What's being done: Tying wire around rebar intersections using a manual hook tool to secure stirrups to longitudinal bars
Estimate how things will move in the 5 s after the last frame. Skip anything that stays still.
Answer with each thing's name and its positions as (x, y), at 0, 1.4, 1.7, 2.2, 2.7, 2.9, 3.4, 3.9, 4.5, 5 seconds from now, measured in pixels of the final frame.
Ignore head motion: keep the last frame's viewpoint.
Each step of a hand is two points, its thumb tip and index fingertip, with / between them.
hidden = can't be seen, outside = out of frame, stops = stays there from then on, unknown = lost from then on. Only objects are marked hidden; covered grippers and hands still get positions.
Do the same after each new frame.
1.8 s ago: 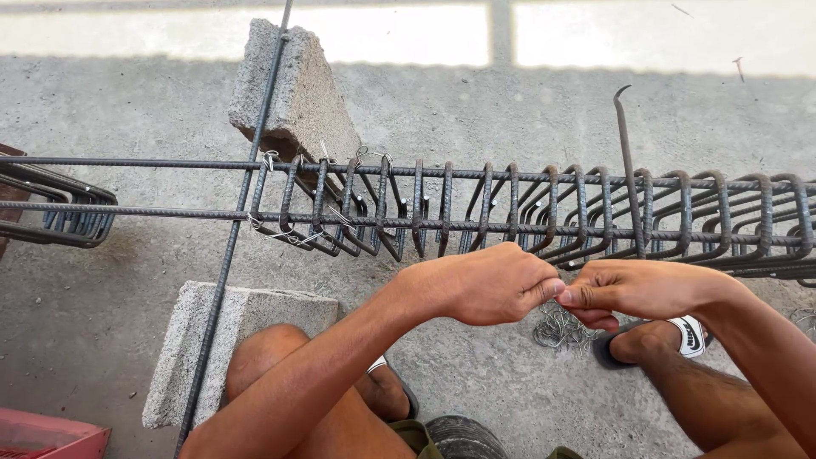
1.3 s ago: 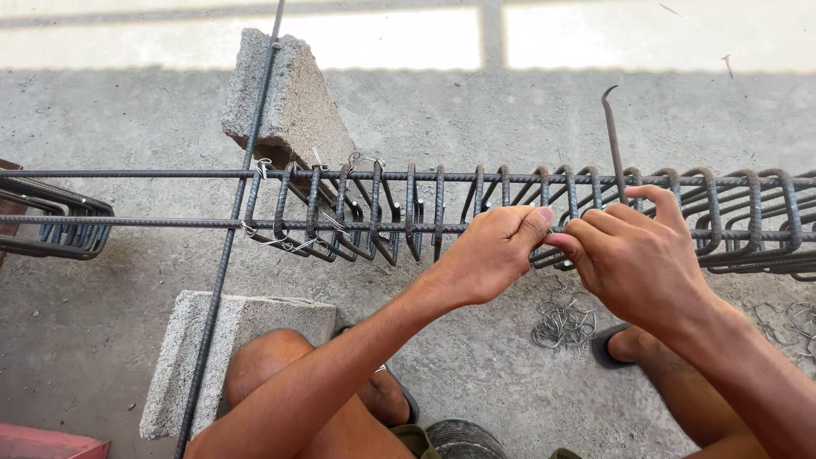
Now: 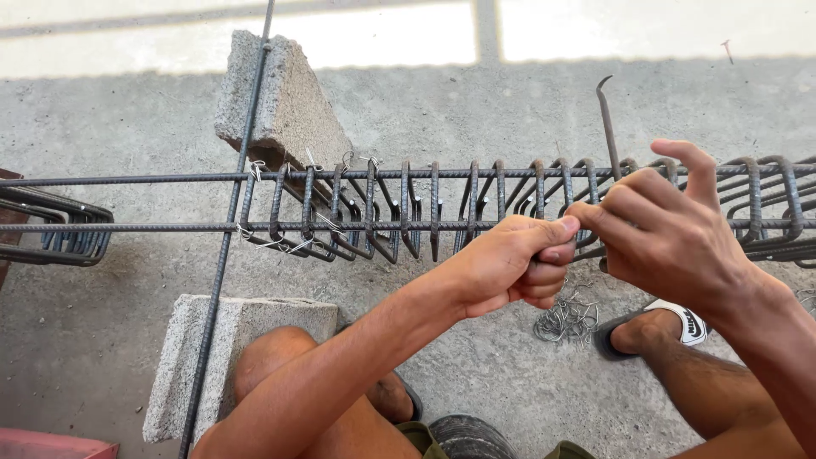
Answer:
short piece of silver tie wire: (573, 226) (535, 291) (534, 260) (540, 244) (535, 256) (534, 251) (551, 254) (536, 269) (554, 258) (554, 254)
left hand: (571, 217)/(538, 254) (512, 294)/(493, 309) (524, 256)/(513, 291) (522, 234)/(517, 269) (526, 245)/(530, 237) (532, 244)/(533, 237) (542, 239)/(546, 243) (536, 248)/(535, 273) (551, 243)/(547, 245) (540, 226)/(568, 250)
right hand: (612, 206)/(576, 213) (544, 286)/(578, 306) (574, 275)/(551, 257) (579, 249)/(566, 250) (547, 268)/(578, 268) (543, 260)/(567, 270) (565, 274)/(568, 283) (557, 297)/(554, 303) (551, 275)/(556, 261) (596, 272)/(587, 264)

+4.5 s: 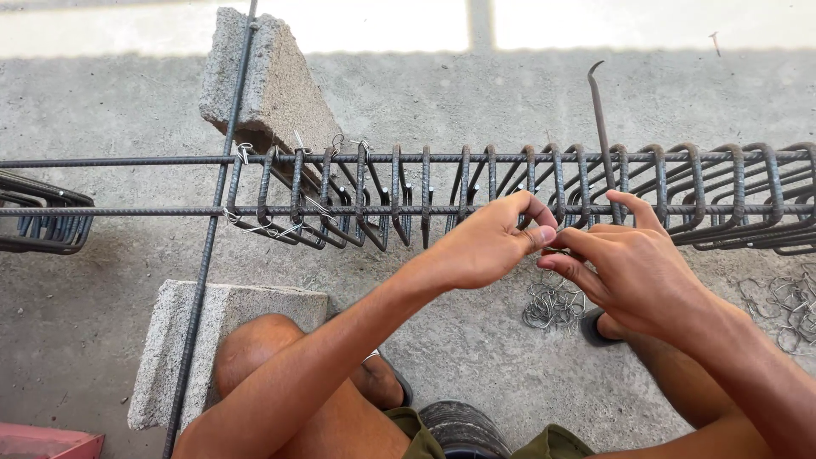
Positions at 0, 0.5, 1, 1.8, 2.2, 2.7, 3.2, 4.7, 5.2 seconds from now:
short piece of silver tie wire: (551, 249) (551, 245) (574, 244) (555, 289) (555, 258) (552, 245) (554, 239) (548, 267) (550, 249)
left hand: (548, 233)/(544, 236) (537, 216)/(565, 240) (557, 232)/(551, 282) (545, 288)/(514, 314) (540, 249)/(514, 286) (544, 240)/(534, 285) (538, 233)/(520, 268) (536, 259)/(539, 271) (532, 247)/(528, 264)
right hand: (548, 266)/(553, 252) (592, 262)/(584, 255) (627, 242)/(592, 231) (623, 286)/(579, 264) (567, 273)/(590, 239) (556, 235)/(603, 236) (585, 249)/(576, 229) (608, 287)/(554, 273) (571, 259)/(569, 265)

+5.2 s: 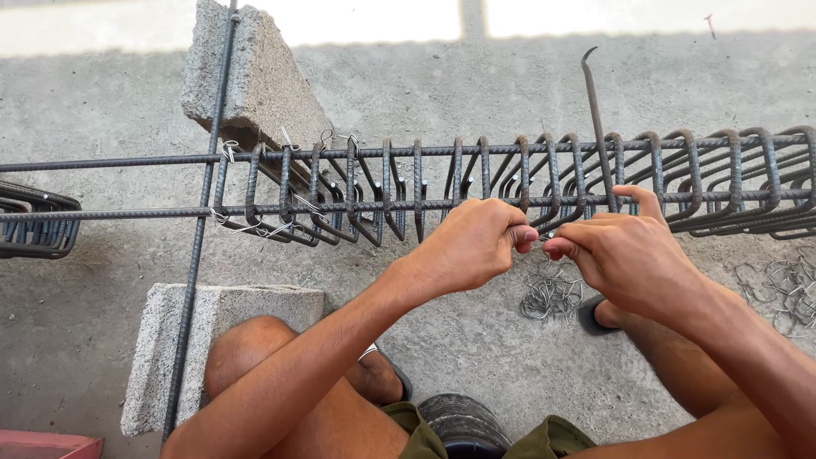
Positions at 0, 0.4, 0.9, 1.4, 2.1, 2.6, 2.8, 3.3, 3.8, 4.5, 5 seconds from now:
short piece of silver tie wire: (541, 238) (540, 222) (528, 200) (511, 217) (396, 248) (378, 223) (377, 220) (384, 219) (389, 217) (397, 214) (393, 200)
left hand: (522, 236)/(519, 254) (528, 214)/(524, 241) (504, 164)/(501, 202) (489, 174)/(461, 210) (375, 157)/(357, 152) (352, 186)/(362, 180) (355, 185)/(364, 177) (363, 178)/(371, 167) (378, 183)/(389, 183) (395, 218)/(380, 187) (393, 217)/(371, 194)
right hand: (563, 248)/(561, 254) (565, 233)/(562, 222) (583, 232)/(567, 222) (559, 261)/(549, 252) (401, 273)/(397, 270) (381, 242)/(377, 238) (377, 236)/(373, 235) (384, 228)/(382, 252) (389, 236)/(394, 263) (390, 206)/(393, 237) (532, 151)/(527, 180)

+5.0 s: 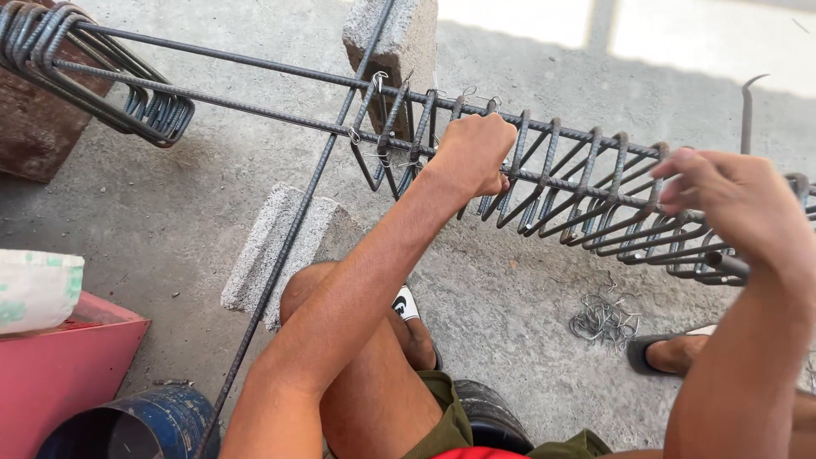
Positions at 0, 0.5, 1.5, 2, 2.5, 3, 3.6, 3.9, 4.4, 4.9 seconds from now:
steel rebar tying hook with T-handle: (746, 145) (746, 145) (746, 145) (666, 164) (404, 227) (287, 200) (419, 230) (433, 231) (457, 240) (479, 248)
short piece of silver tie wire: (505, 172) hidden hidden hidden hidden hidden (474, 166) stops
left hand: (499, 189)/(484, 161) (495, 165)/(484, 141) (477, 150)/(484, 150) (490, 158)/(500, 150) (502, 159)/(509, 152) (497, 171)/(503, 154) (481, 152)/(491, 144) (485, 162)/(483, 147) (493, 169)/(484, 152) (487, 166)/(481, 158)
right hand: (680, 157)/(658, 187) (761, 218)/(776, 226) (752, 240)/(794, 206) unknown

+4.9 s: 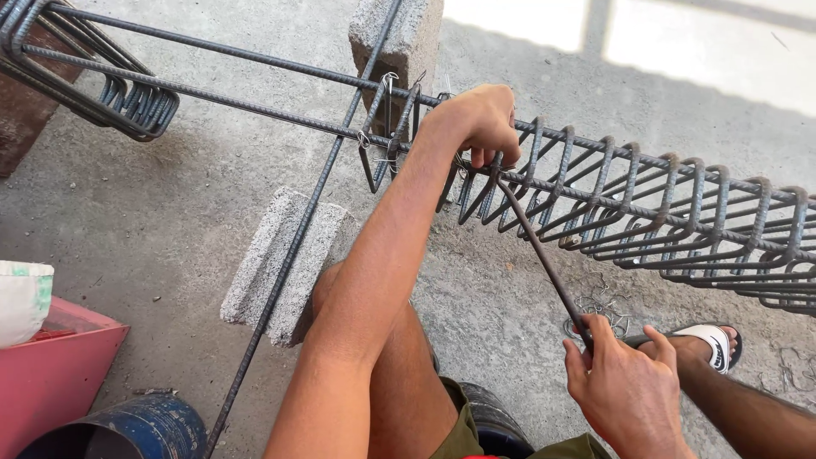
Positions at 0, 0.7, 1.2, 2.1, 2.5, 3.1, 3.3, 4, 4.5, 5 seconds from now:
steel rebar tying hook with T-handle: (544, 259) (525, 273) (518, 281) (523, 267) (539, 203) (520, 177) (530, 181) (530, 192) (530, 203) (521, 202)
short piece of silver tie wire: (496, 171) (503, 178) (508, 179) (513, 166) stops
left hand: (503, 170)/(496, 161) (498, 161)/(496, 154) (497, 157)/(491, 153) (505, 157)/(494, 156) (482, 135)/(483, 136) (491, 103)/(483, 109) (505, 139)/(490, 136) (500, 99)/(475, 96) (506, 124)/(499, 118) (494, 123)/(502, 122)
right hand: (570, 346)/(588, 324) (526, 370)/(528, 350) (539, 365)/(523, 355) (514, 320)/(505, 338) (521, 245)/(498, 267) (499, 227)/(478, 253) (506, 229)/(485, 253) (509, 246)/(491, 272) (514, 249)/(496, 277) (505, 248)/(483, 277)

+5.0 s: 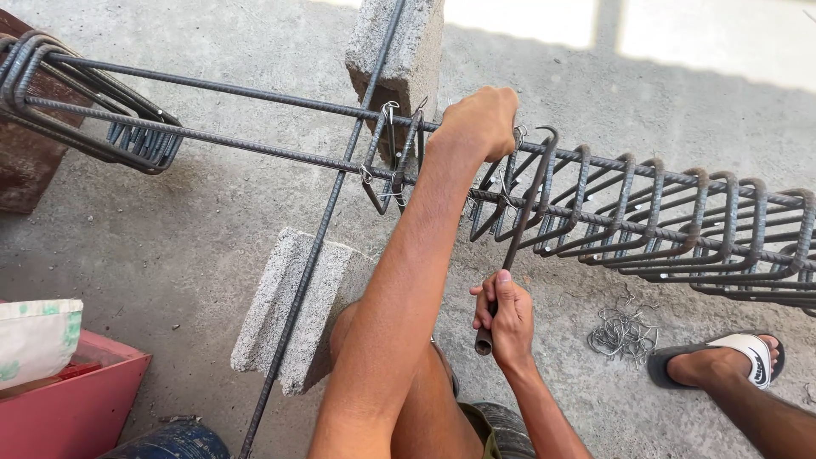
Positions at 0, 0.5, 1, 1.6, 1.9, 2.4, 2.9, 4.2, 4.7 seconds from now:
steel rebar tying hook with T-handle: (522, 223) (486, 224) (511, 232) (777, 301) (808, 225) (784, 259) (760, 290) (763, 289) (767, 292)
left hand: (491, 140)/(500, 138) (473, 111)/(469, 112) (492, 124)/(474, 131) (503, 173)/(500, 148) (623, 344)/(596, 312) (610, 314)/(607, 304) (609, 345)/(611, 348) (618, 356)/(622, 360) (597, 335)/(597, 330)
right hand: (507, 272)/(487, 302) (480, 266)/(470, 296) (501, 285)/(488, 313) (784, 376)/(773, 434) outside outside outside outside outside

